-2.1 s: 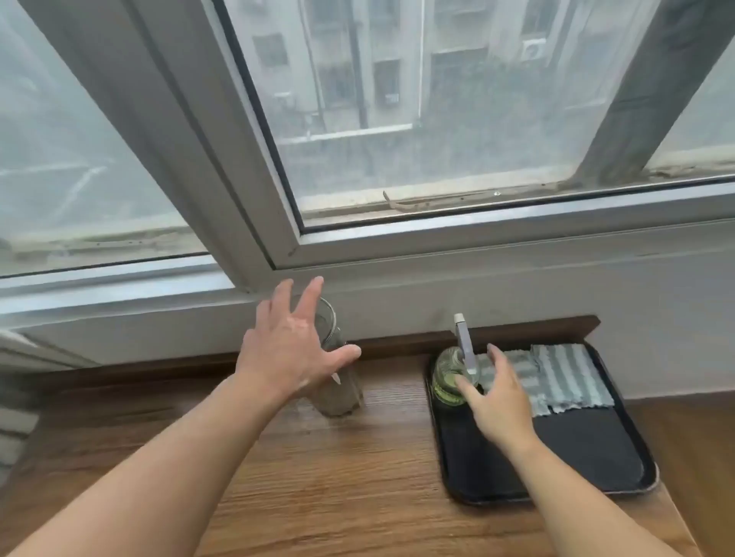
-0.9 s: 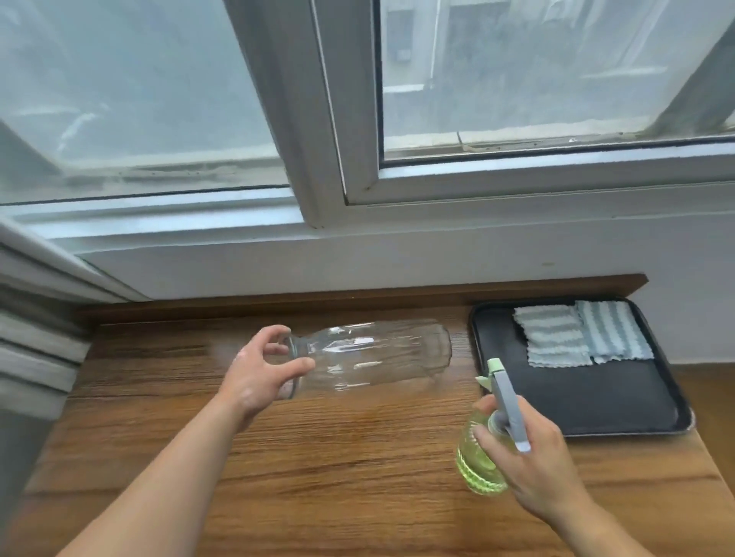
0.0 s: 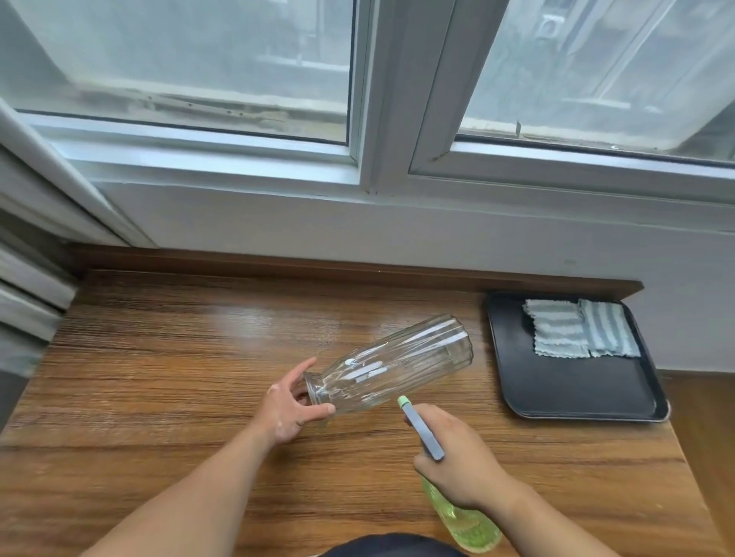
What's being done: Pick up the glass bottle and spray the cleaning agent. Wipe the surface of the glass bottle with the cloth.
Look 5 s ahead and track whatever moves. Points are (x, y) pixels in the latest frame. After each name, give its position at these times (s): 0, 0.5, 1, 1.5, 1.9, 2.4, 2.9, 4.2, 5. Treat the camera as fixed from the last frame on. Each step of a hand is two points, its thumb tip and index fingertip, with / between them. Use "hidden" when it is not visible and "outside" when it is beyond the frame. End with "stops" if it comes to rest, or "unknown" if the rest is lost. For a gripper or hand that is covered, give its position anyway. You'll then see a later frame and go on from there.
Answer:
green spray bottle: (454, 503) (450, 513) (458, 508) (430, 481) (462, 471) (485, 407) (491, 325) (473, 300) (473, 300)
grey striped cloth: (558, 327) (558, 327) (558, 327) (558, 327) (558, 327) (558, 327) (558, 327) (538, 342) (439, 338)
left hand: (335, 417)/(322, 360) (340, 418)/(322, 360) (337, 421)/(321, 362) (339, 424)/(319, 363) (337, 424)/(319, 366) (335, 425)/(322, 369) (333, 431)/(323, 377) (343, 419)/(333, 368) (346, 417)/(329, 365)
right hand: (424, 454)/(411, 435) (410, 452)/(416, 445) (419, 443)/(421, 435) (385, 420)/(385, 415) (418, 405)/(416, 401) (482, 381)/(484, 348) (500, 300)/(512, 276) (550, 351)/(542, 339) (442, 365)/(430, 335)

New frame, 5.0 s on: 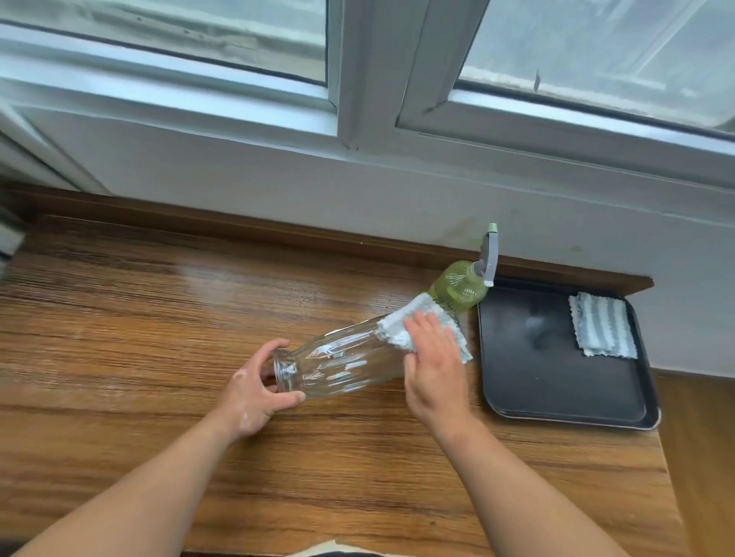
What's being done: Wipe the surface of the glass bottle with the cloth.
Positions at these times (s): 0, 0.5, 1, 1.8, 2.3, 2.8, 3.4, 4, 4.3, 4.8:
clear glass bottle: (362, 356) (379, 341) (386, 345) (357, 358) (383, 347) (383, 345) (362, 355) (366, 354) (367, 354) (373, 347)
grey striped cloth: (418, 323) (330, 342) (325, 354) (364, 329) (300, 362) (319, 367) (396, 349) (414, 336) (408, 336) (356, 353)
right hand: (415, 353)/(407, 319) (338, 376)/(315, 353) (344, 370)/(320, 366) (369, 354)/(375, 326) (320, 372)/(300, 367) (342, 372)/(322, 381) (431, 352)/(399, 347) (436, 334)/(414, 313) (417, 346)/(411, 321) (371, 372)/(359, 338)

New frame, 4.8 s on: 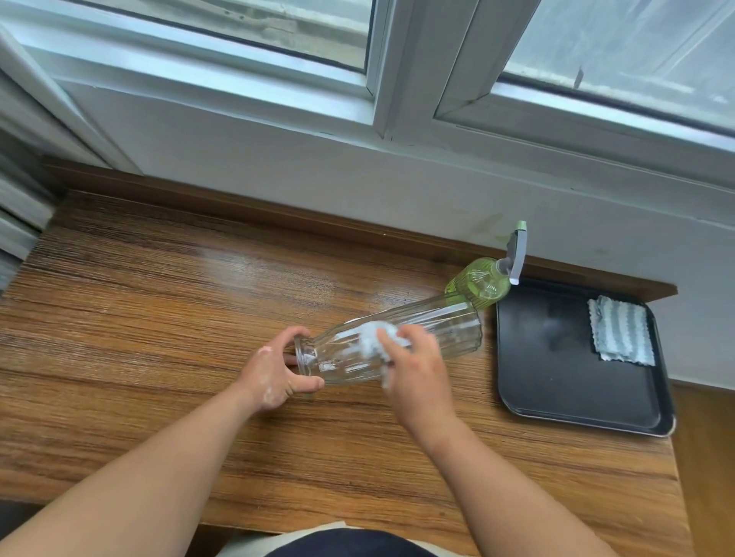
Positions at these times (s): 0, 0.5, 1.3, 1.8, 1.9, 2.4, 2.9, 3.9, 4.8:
clear glass bottle: (393, 338) (396, 341) (392, 352) (392, 360) (391, 361) (396, 355) (390, 366) (392, 361) (393, 360)
grey striped cloth: (378, 342) (327, 355) (449, 362) (431, 354) (411, 355) (372, 380) (401, 354) (426, 380) (456, 370)
left hand: (323, 385)/(315, 336) (325, 398)/(314, 341) (328, 386)/(311, 316) (320, 400)/(319, 327) (320, 400)/(317, 329) (321, 402)/(313, 331) (320, 407)/(319, 330) (322, 401)/(324, 325) (319, 406)/(320, 329)
right hand: (391, 363)/(381, 329) (352, 375)/(331, 349) (459, 357)/(449, 328) (442, 359)/(424, 341) (423, 360)/(404, 344) (386, 376)/(361, 367) (413, 359)/(398, 335) (435, 371)/(422, 348) (461, 375)/(463, 338)

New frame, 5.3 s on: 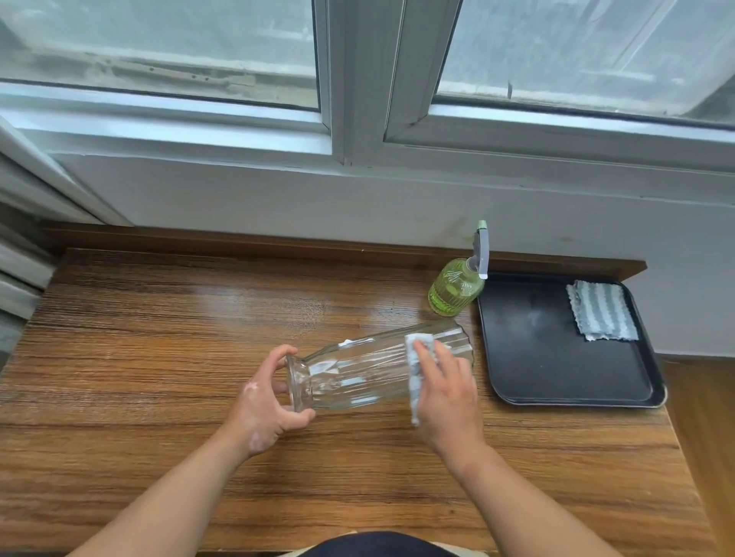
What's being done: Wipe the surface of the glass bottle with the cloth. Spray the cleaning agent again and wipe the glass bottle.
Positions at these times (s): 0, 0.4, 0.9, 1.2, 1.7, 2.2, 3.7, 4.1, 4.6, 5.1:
clear glass bottle: (379, 366) (372, 351) (365, 350) (365, 348) (371, 347) (373, 344) (377, 363) (376, 367) (381, 364) (363, 369)
green spray bottle: (457, 284) (457, 284) (457, 284) (460, 281) (477, 296) (451, 424) (444, 486) (456, 476) (434, 487) (485, 450)
grey striped cloth: (418, 370) (457, 412) (447, 434) stops
left hand: (317, 420)/(305, 349) (308, 404)/(296, 338) (309, 394)/(283, 340) (316, 375)/(282, 332) (315, 393)/(286, 336) (310, 366)/(293, 322) (308, 402)/(301, 335) (308, 409)/(298, 342) (306, 411)/(298, 340) (293, 413)/(287, 349)
right hand: (420, 386)/(419, 342) (473, 406)/(464, 380) (485, 346)/(498, 322) (452, 279)/(491, 248) (477, 274)/(482, 240) (434, 391)/(409, 359) (399, 419)/(401, 414) (405, 409)/(404, 401) (379, 420)/(384, 410) (455, 385)/(451, 371)

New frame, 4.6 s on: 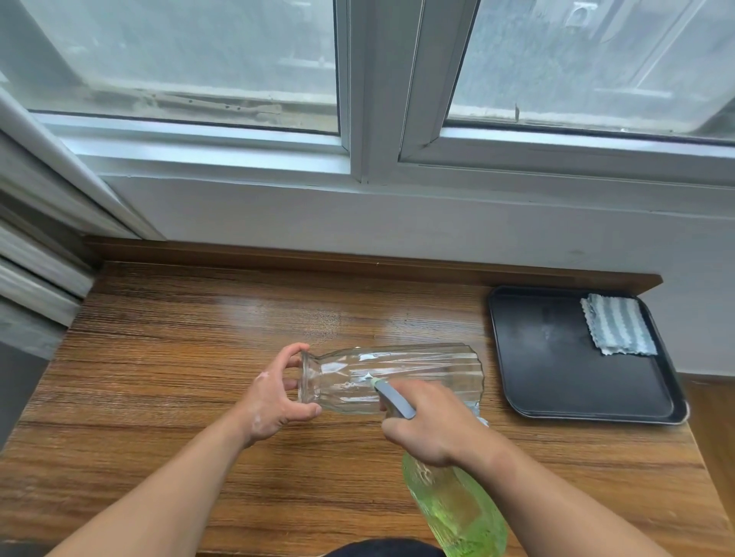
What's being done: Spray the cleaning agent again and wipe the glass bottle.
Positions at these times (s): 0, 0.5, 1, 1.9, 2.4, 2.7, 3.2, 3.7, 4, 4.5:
clear glass bottle: (395, 372) (378, 377) (374, 378) (377, 374) (377, 378) (377, 379) (378, 378) (377, 376) (376, 376) (390, 370)
green spray bottle: (448, 492) (497, 456) (477, 302) stops
grey striped cloth: (461, 444) (461, 444) (461, 444) (461, 444) (469, 441) (472, 444) (444, 375) (425, 355) (396, 367) (348, 374)
left hand: (323, 416)/(316, 348) (311, 417)/(306, 356) (308, 418)/(303, 353) (313, 415)/(308, 348) stops
right hand: (394, 423)/(399, 414) (468, 391)/(463, 378) (478, 265)/(487, 257) (487, 347)/(510, 324) (459, 441)/(476, 410) (469, 447)/(466, 416) (434, 372)/(459, 334) (429, 367)/(423, 342) (408, 383)/(395, 358) (364, 394)/(345, 368)

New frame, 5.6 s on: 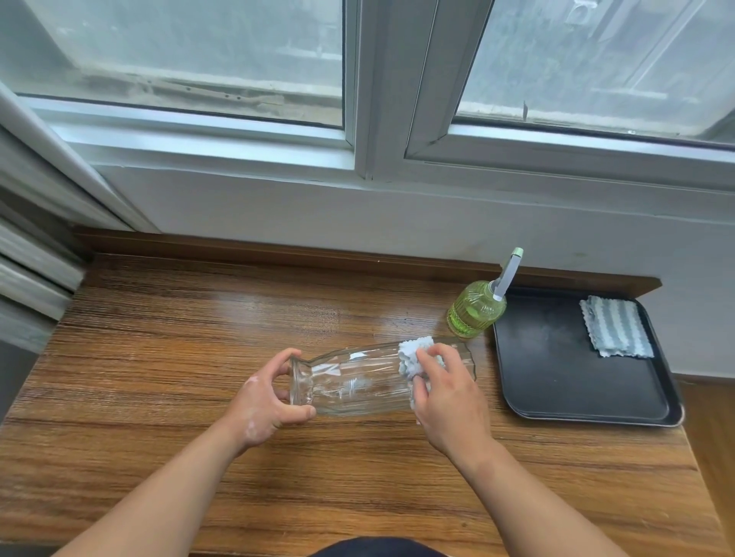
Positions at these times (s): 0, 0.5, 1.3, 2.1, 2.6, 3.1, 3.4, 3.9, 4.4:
clear glass bottle: (381, 378) (388, 376) (394, 368) (383, 381) (392, 372) (389, 380) (380, 385) (382, 386) (393, 377)
grey striped cloth: (415, 361) (319, 385) (346, 382) (445, 356) (363, 379) (327, 414) (395, 391) (433, 379) (354, 380)
left hand: (318, 418)/(310, 351) (305, 419)/(310, 357) (318, 426)/(315, 361) (316, 437)/(310, 372) (319, 447)/(311, 364) (313, 451)/(313, 372) (322, 411)/(313, 369) (322, 428)/(312, 359) (321, 428)/(315, 364)
right hand: (421, 377)/(419, 356) (339, 415)/(315, 384) (360, 414)/(344, 386) (448, 378)/(443, 353) (371, 410)/(360, 382) (341, 440)/(328, 437) (405, 412)/(390, 397) (446, 367)/(438, 347) (367, 406)/(352, 374)

